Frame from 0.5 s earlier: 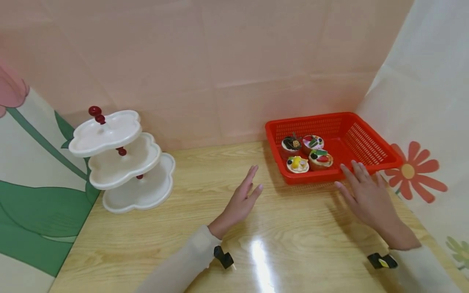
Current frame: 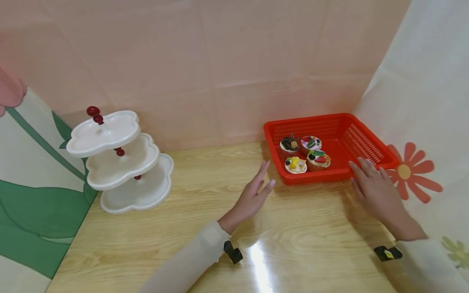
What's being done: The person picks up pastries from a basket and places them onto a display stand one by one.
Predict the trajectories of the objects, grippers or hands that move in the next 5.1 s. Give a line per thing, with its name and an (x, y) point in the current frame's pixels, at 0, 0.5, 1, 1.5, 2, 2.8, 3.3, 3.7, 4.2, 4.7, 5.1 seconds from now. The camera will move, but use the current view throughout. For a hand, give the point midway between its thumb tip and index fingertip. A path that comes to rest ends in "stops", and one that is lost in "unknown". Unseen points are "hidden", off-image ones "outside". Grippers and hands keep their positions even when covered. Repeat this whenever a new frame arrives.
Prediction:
left hand: (281, 170) (294, 169) (293, 169) (294, 170) (294, 171) (292, 171) (289, 154) (288, 155) stops
right hand: (360, 173) (360, 174) (373, 167) (374, 169) (374, 167) (374, 171) (386, 144) (383, 146) stops

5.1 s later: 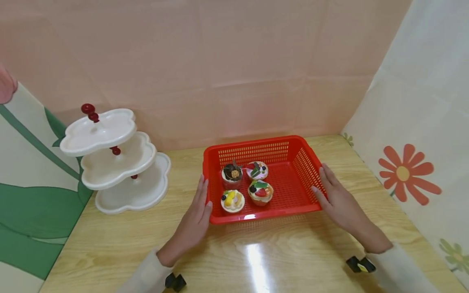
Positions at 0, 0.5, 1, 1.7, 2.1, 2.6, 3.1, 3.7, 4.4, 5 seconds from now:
left hand: (219, 191) (218, 191) (218, 191) (218, 191) (218, 190) (217, 191) (217, 188) (235, 168) (241, 171) (240, 177)

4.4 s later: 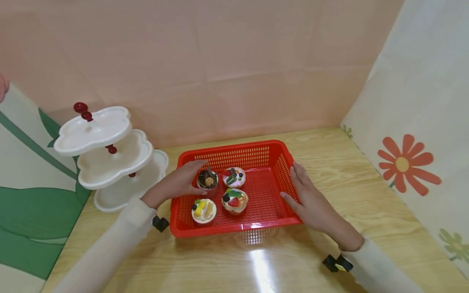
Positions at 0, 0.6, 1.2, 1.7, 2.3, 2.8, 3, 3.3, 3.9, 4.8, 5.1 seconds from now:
chocolate-topped cupcake with cookie: (207, 180) (207, 181) (208, 181) (209, 182) (211, 179) (210, 176) (207, 176) (205, 174) (195, 169) (161, 165) (142, 165)
left hand: (216, 177) (215, 184) (217, 186) (219, 186) (221, 182) (219, 178) (217, 177) (214, 175) (202, 169) (168, 165) (148, 165)

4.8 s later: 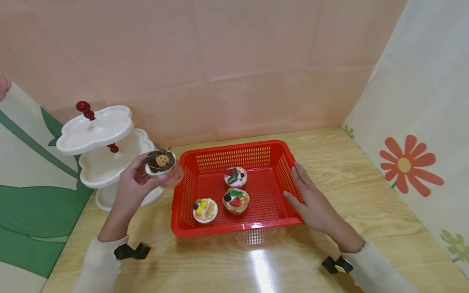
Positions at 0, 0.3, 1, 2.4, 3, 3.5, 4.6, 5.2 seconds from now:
chocolate-topped cupcake with cookie: (163, 164) (144, 164) (93, 156) (70, 133) (72, 129) (72, 125) (74, 121) (71, 125)
left hand: (170, 164) (150, 164) (98, 155) (78, 133) (78, 127) (79, 123) stops

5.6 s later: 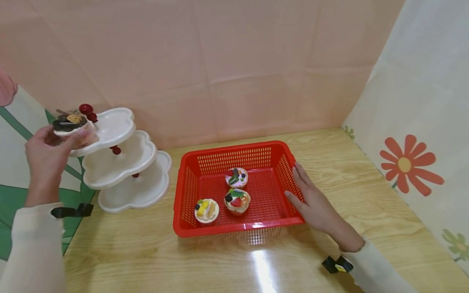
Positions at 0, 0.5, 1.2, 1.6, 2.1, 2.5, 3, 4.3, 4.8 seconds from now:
left hand: (83, 127) (81, 127) (42, 127) (77, 141) (135, 157) (156, 164) (178, 172) (207, 184) (213, 183)

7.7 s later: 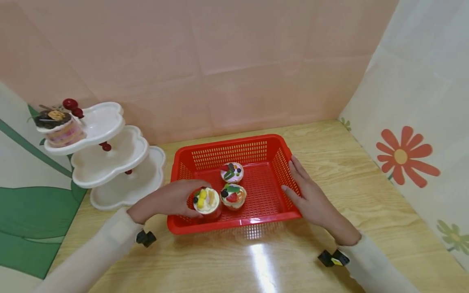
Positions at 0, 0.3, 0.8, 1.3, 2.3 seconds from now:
cream cupcake with yellow fruit: (207, 201) (207, 197) (201, 181) (183, 169) (153, 157)
left hand: (217, 203) (217, 199) (209, 183) (190, 170) (161, 156)

